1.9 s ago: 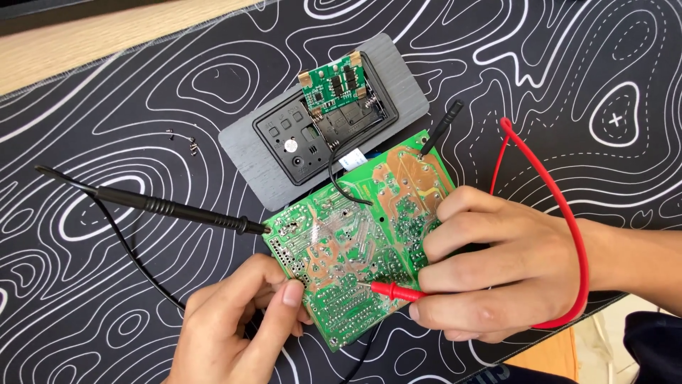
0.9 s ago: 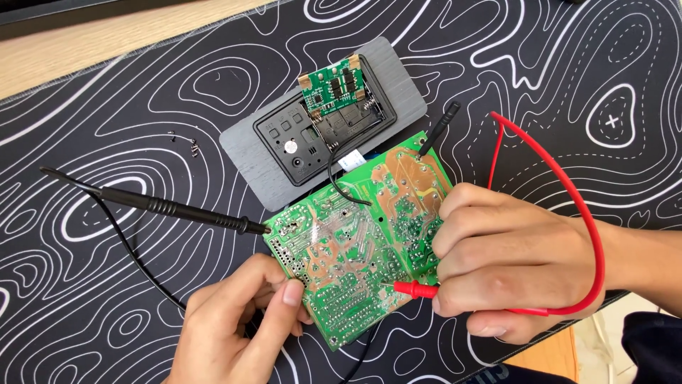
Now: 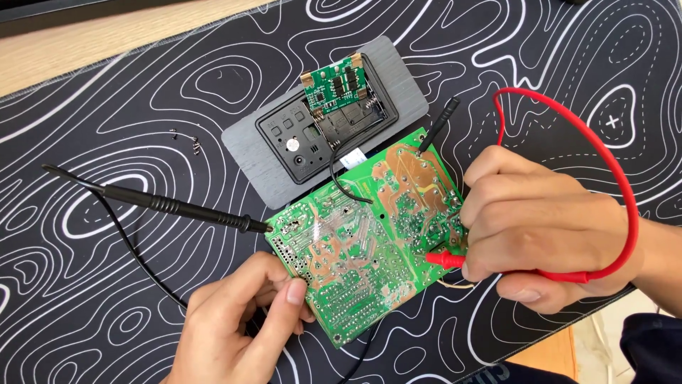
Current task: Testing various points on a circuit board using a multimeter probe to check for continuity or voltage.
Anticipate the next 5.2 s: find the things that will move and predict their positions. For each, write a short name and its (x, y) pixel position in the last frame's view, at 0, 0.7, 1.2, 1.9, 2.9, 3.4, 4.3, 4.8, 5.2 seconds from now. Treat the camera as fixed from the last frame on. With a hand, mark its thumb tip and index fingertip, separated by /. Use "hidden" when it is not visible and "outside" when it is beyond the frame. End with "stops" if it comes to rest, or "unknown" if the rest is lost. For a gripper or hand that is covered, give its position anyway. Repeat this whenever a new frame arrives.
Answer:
red multimeter probe: (499, 269) (518, 240) (514, 242) (509, 213) (412, 294) (384, 299) (388, 309) (366, 326) (332, 322)
left hand: (300, 286)/(289, 310) (300, 285)/(289, 309) (300, 285)/(289, 309) (288, 257)/(281, 283) (420, 335)/(396, 291) (404, 317)/(368, 294) (432, 336)/(402, 286) (398, 311)/(386, 294) (357, 314)/(357, 292)
right hand: (514, 289)/(469, 275) (523, 251)/(487, 243) (517, 253)/(481, 242) (513, 228)/(470, 209) (426, 248)/(381, 218) (443, 277)/(422, 241) (436, 300)/(418, 248) (435, 296)/(413, 255) (437, 298)/(415, 257)

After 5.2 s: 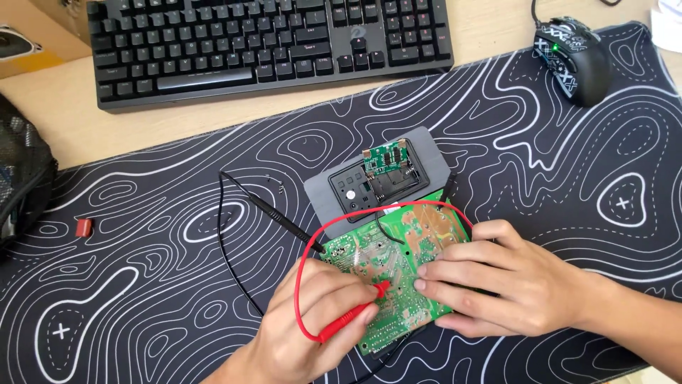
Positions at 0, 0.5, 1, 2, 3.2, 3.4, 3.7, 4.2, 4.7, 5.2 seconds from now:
red multimeter probe: (356, 310) (367, 321) (354, 316) (358, 322) (368, 330) stops
left hand: (373, 309)/(374, 294) (384, 320)/(385, 304) (372, 316)/(374, 304) (378, 322)/(375, 310) (383, 329)/(386, 318) stops
right hand: (436, 320)/(420, 284) (437, 322)/(419, 291) (602, 76)/(632, 13) (565, 106)/(578, 52) (560, 101)/(570, 42) (559, 103)/(566, 44) (561, 101)/(575, 40) (553, 80)/(564, 27) stops

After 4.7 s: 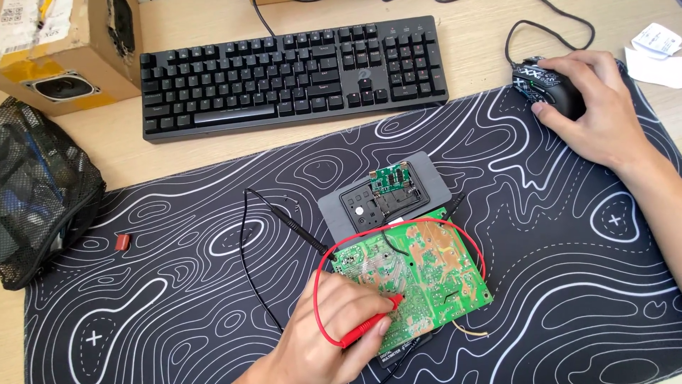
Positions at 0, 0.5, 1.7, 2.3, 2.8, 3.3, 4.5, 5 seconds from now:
red multimeter probe: (373, 319) (373, 320) (438, 341) (517, 263) (560, 206) (493, 278) (461, 269) (471, 282)
left hand: (387, 318)/(389, 307) (387, 318)/(389, 307) (437, 306)/(433, 314) (413, 287)/(397, 292) (333, 252)/(304, 298) (341, 253)/(321, 281) (338, 251)/(317, 282) (338, 252)/(326, 282)
right hand: (538, 107)/(543, 63) (538, 107)/(542, 63) (458, 351)/(454, 300) (499, 268)/(494, 272) (554, 206)/(528, 209) (475, 287)/(459, 277) (459, 276)/(440, 260) (468, 291)/(444, 276)

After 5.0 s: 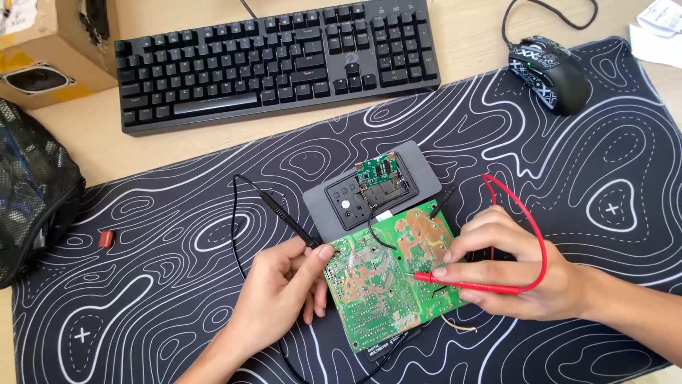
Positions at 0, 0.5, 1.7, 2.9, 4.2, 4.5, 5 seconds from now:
red multimeter probe: (465, 283) (468, 292) (460, 296) (482, 267) (472, 274) (478, 281) (463, 295)
right hand: (461, 292)/(436, 277) (468, 302)/(441, 286) (462, 305)/(432, 289) (484, 273)/(455, 261) (476, 283)/(444, 269) (480, 290)/(451, 276) (468, 304)/(437, 291)

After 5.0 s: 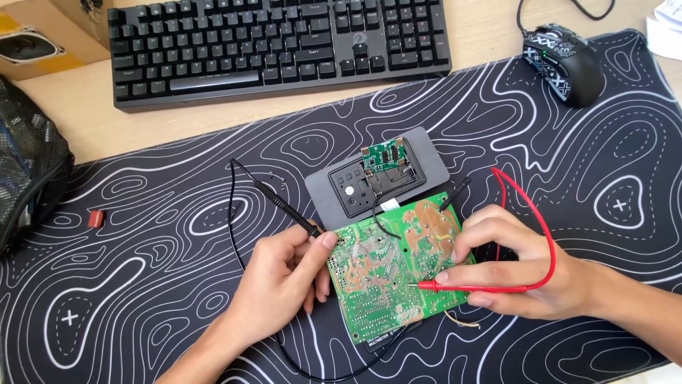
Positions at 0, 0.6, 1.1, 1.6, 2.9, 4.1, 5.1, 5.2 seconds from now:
red multimeter probe: (470, 288) (471, 286) (489, 265) (513, 255) (511, 261) (481, 313) (488, 299) (490, 296)
black multimeter probe: (288, 208) (278, 232) (277, 267) stops
left hand: (333, 239)/(315, 273) (309, 242)/(316, 275) (321, 231)/(320, 275) stops
right hand: (474, 297)/(442, 284) (475, 297)/(441, 282) (488, 271)/(457, 256) (509, 261)/(488, 255) (513, 270)/(481, 262) (482, 329)/(448, 310) (487, 309)/(456, 291) (488, 304)/(458, 288)

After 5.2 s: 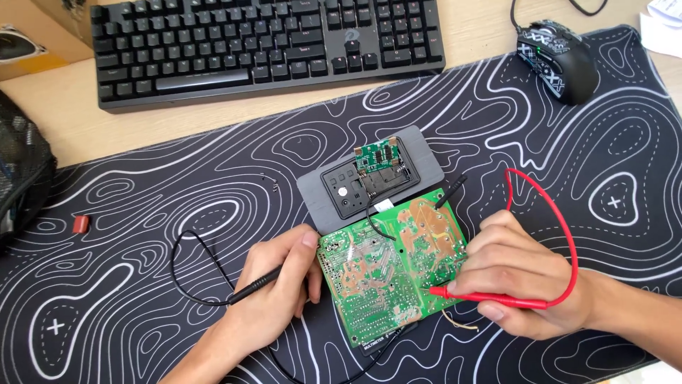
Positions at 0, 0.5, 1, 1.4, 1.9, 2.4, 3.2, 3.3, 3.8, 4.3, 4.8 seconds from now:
red multimeter probe: (485, 298) (500, 270) (503, 273) (503, 274) (487, 288) (486, 289) (474, 278) (472, 275) (485, 262) (504, 266) (514, 267)
right hand: (483, 306)/(453, 290) (493, 275)/(466, 263) (493, 279)/(466, 269) (494, 279)/(465, 272) (481, 296)/(453, 284) (480, 297)/(451, 284) (473, 290)/(437, 272) (473, 288)/(433, 267) (499, 281)/(448, 249) (511, 275)/(464, 256) (518, 268)/(481, 264)

